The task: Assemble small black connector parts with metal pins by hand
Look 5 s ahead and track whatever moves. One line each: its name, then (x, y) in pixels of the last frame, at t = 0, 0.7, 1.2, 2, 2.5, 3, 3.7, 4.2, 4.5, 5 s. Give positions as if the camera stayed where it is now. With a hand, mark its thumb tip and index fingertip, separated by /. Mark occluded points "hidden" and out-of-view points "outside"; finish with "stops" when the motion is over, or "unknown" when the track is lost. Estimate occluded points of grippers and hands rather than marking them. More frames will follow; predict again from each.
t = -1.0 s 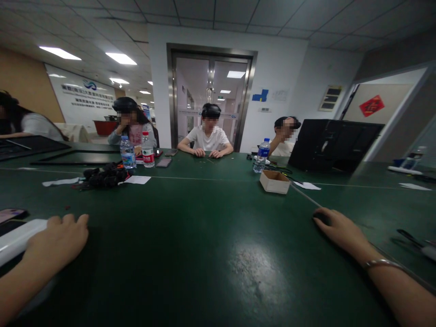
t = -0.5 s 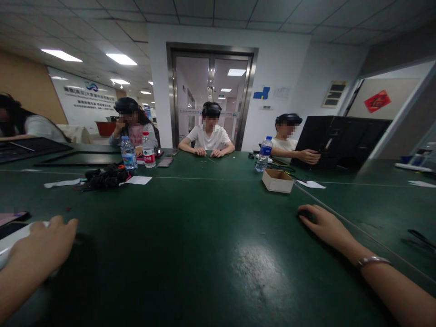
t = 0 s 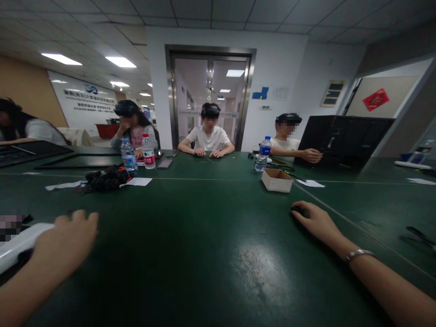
black plastic connector housing: (298, 210) (223, 200) (222, 196) (218, 199) stops
small metal pin insert: hidden (213, 210) (211, 209) (208, 196) stops
left hand: (105, 228)/(108, 224) (221, 213)/(220, 202) (210, 215)/(213, 207) (210, 198)/(209, 194) (212, 199)/(208, 197) (212, 195)/(208, 201) (211, 196)/(208, 199) (209, 194)/(207, 201) (209, 196)/(207, 195) (210, 198)/(208, 195)
right hand: (292, 211)/(290, 208) (219, 193)/(224, 194) (217, 195)/(219, 192) (214, 203)/(213, 198) stops

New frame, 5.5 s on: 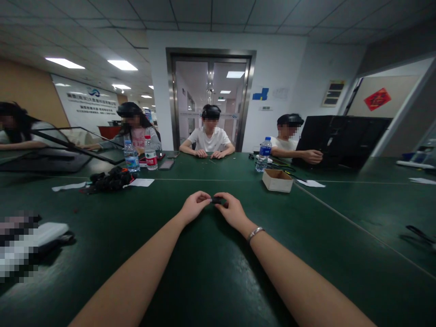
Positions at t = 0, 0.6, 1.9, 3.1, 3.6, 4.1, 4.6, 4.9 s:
black plastic connector housing: (219, 201) (219, 199) (218, 202) (216, 206) (269, 206) (299, 214) (332, 223) (355, 229)
small metal pin insert: hidden hidden hidden hidden hidden hidden (160, 222) (210, 201)
left hand: (211, 199)/(210, 198) (208, 193)/(208, 203) (210, 195)/(209, 206) (211, 198)/(211, 206) (124, 227)/(130, 215) unknown
right hand: (218, 204)/(214, 196) (217, 204)/(214, 196) (215, 205)/(212, 197) (213, 210)/(211, 206) (269, 207)/(261, 198) unknown

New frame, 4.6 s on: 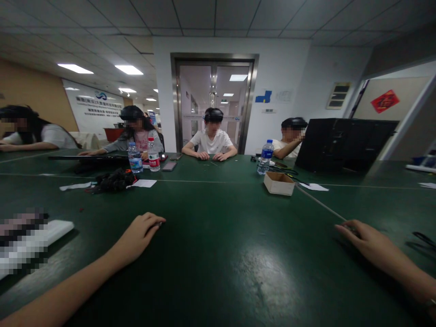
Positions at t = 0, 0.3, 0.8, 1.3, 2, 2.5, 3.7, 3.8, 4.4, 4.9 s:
black plastic connector housing: (334, 228) (357, 235) (361, 239) hidden hidden (367, 246) stops
small black connector part: hidden hidden hidden hidden hidden (333, 220) (221, 201) stops
small metal pin insert: (160, 223) (210, 204) (219, 206) (219, 207) (219, 207) hidden (213, 195) (213, 196) (214, 198) (213, 200)
left hand: (158, 226)/(166, 222) (208, 207)/(214, 205) (219, 207)/(224, 206) (219, 207)/(224, 206) (220, 207)/(224, 207) (209, 189)/(211, 186) (214, 197)/(213, 193) (214, 197)/(213, 193) (213, 196)/(211, 200) (213, 196)/(209, 205)

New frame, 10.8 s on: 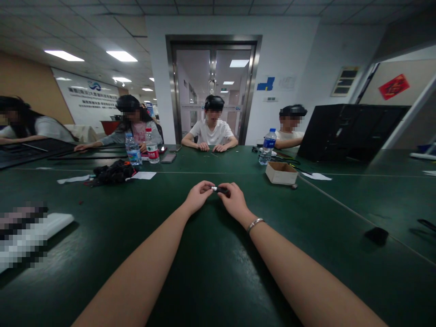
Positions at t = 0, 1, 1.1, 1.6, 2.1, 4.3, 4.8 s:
small metal connector piece: (294, 186) (294, 186) (294, 186) (294, 186) (294, 186) hidden (317, 195)
left hand: (214, 189)/(214, 187) (213, 189)/(214, 186) (213, 187)/(213, 189) (213, 184)/(209, 195) (214, 186)/(214, 187) unknown
right hand: (219, 194)/(217, 188) (219, 194)/(216, 188) (218, 194)/(216, 189) (218, 195)/(215, 190) (217, 194)/(215, 189) (291, 183)/(299, 185) (315, 196)/(315, 194)

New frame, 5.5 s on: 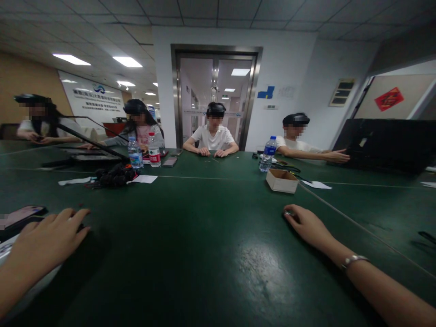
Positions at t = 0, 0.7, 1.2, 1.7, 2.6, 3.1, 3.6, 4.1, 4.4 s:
black plastic connector housing: hidden (220, 200) (228, 205) (234, 206) (226, 205) stops
small metal connector piece: (287, 214) (244, 207) (213, 202) (216, 206) (218, 203) stops
left hand: (87, 222)/(92, 216) (217, 205)/(224, 195) (214, 204)/(220, 196) (219, 203)/(218, 199) (219, 204)/(217, 199) (221, 201)/(219, 202) (219, 199)/(217, 205) (219, 200)/(218, 204) (220, 202)/(220, 202)
right hand: (287, 214)/(284, 212) (221, 204)/(219, 199) (225, 211)/(221, 196) (228, 214)/(226, 207) (220, 211)/(220, 205) stops

